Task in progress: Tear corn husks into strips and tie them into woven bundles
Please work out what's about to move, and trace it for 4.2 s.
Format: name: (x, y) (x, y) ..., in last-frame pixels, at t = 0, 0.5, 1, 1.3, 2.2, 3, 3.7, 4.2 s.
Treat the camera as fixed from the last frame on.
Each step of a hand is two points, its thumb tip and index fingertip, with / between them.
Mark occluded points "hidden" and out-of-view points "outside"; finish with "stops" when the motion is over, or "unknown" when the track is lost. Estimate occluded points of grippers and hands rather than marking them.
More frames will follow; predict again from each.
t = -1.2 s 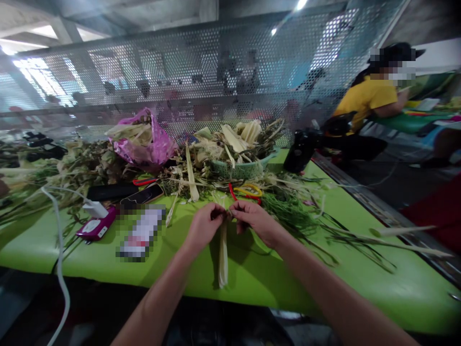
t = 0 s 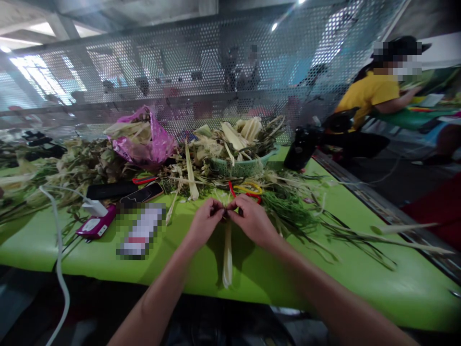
tied bundle of corn husk strips: (228, 237) (226, 237) (227, 238) (227, 238) (226, 234) (218, 228) (222, 231) (218, 230)
left hand: (225, 209)/(222, 210) (222, 213)/(225, 209) (226, 212)/(228, 215) (226, 215)/(226, 212) (220, 206)/(219, 206) (214, 201)/(213, 202) (225, 214)/(221, 210) (228, 211)/(226, 210)

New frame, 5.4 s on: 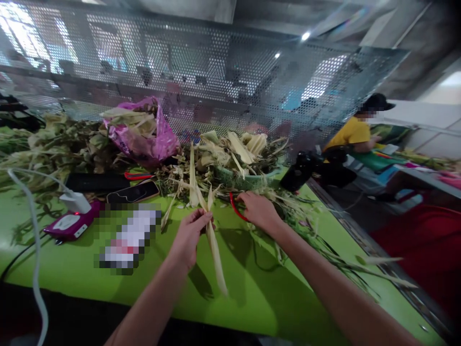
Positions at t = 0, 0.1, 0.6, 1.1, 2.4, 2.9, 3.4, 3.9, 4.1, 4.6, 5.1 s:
tied bundle of corn husk strips: (212, 240) (212, 240) (208, 235) (210, 230) (213, 231) (203, 225) (204, 222) (217, 212) (229, 204) (262, 195) (263, 200)
red and yellow handled scissors: (238, 205) (237, 204) (274, 204) hidden (247, 245) (252, 232) (245, 205) (251, 209) stops
left hand: (214, 213)/(211, 215) (213, 212)/(210, 214) (206, 209)/(204, 211) (205, 208)/(205, 209) (208, 208)/(206, 210) (195, 202)/(191, 203) (195, 203)/(191, 203) (206, 207)/(201, 204) (193, 198)/(182, 188) (245, 208)/(241, 216) (249, 212)/(244, 219)
right hand: (247, 209)/(239, 201) (248, 209)/(240, 200) (282, 209)/(265, 194) unknown

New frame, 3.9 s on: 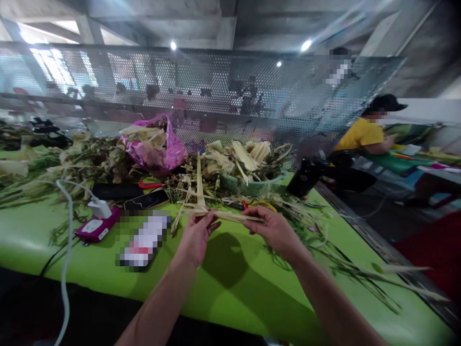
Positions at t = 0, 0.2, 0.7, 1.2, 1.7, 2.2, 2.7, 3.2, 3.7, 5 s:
tied bundle of corn husk strips: (223, 216) (234, 209) (265, 200) (266, 205) (263, 205) (263, 204) (264, 209) (227, 193) (252, 201) (238, 203)
left hand: (213, 212)/(208, 209) (201, 204)/(190, 195) (249, 212)/(247, 221) (254, 217)/(250, 224) (250, 217)/(249, 228) (247, 215)/(248, 227) (253, 219)/(255, 229) (226, 200)/(229, 210) (243, 210)/(246, 221) (233, 213)/(232, 211)
right hand: (245, 221)/(242, 216) (260, 215)/(257, 211) (283, 199)/(285, 183) (283, 200)/(277, 197) (281, 199)/(275, 195) (280, 200)/(276, 197) (279, 201)/(278, 200) (256, 222)/(259, 223) (266, 206)/(263, 203) (268, 206)/(268, 206)

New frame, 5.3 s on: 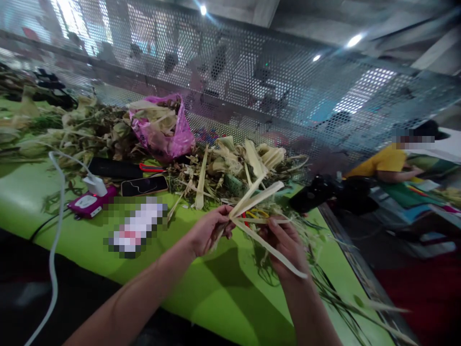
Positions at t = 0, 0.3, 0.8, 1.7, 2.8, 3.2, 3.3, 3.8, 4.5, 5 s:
tied bundle of corn husk strips: (238, 213) (245, 216) (248, 219) (260, 217) (263, 225) (257, 221) (256, 222) (253, 223) (231, 209) (238, 218)
left hand: (230, 222)/(233, 217) (236, 223)/(239, 221) (241, 219)/(237, 226) (243, 225)/(243, 226) (248, 236)/(254, 238) (236, 223)/(237, 227) (236, 223)/(237, 228) (243, 225)/(240, 230) (228, 210)/(233, 220) (239, 217)/(239, 229)
right hand: (270, 221)/(271, 220) (272, 227)/(271, 226) (279, 224)/(277, 221) (278, 218)/(278, 213) (274, 218)/(273, 223) (269, 224)/(270, 218) (267, 226)/(268, 220) (237, 246)/(236, 241) (238, 234)/(235, 236) (256, 223)/(256, 213)

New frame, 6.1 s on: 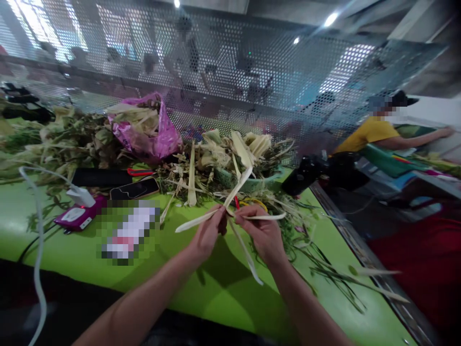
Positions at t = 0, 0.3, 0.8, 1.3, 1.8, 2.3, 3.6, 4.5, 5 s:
tied bundle of corn husk strips: (228, 212) (225, 208) (233, 212) (216, 206) (216, 206) (218, 212) (216, 198) (225, 197) (219, 195)
left hand: (226, 207)/(227, 219) (223, 206)/(224, 217) (238, 217)/(237, 226) (220, 199)/(220, 211) (219, 199)/(221, 211) (230, 215)/(226, 218) (216, 198)/(212, 208) (227, 205)/(226, 210) (217, 204)/(216, 206)
right hand: (238, 217)/(240, 218) (238, 225)/(231, 221) (228, 202)/(229, 203) (244, 190)/(239, 193) (227, 209)/(218, 206) (217, 226)/(208, 223) (225, 212)/(217, 208) (229, 204)/(229, 206) (230, 207)/(227, 198)

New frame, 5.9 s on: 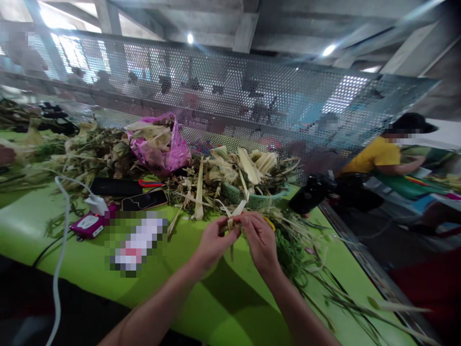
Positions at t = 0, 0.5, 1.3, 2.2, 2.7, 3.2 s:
left hand: (243, 229)/(240, 225) (231, 219)/(231, 224) (235, 224)/(231, 226) (237, 231)/(230, 232) (234, 233)/(228, 235) (233, 233)/(228, 234)
right hand: (242, 218)/(234, 221) (241, 215)/(237, 221) (239, 221)/(239, 224) (238, 225)/(237, 226) stops

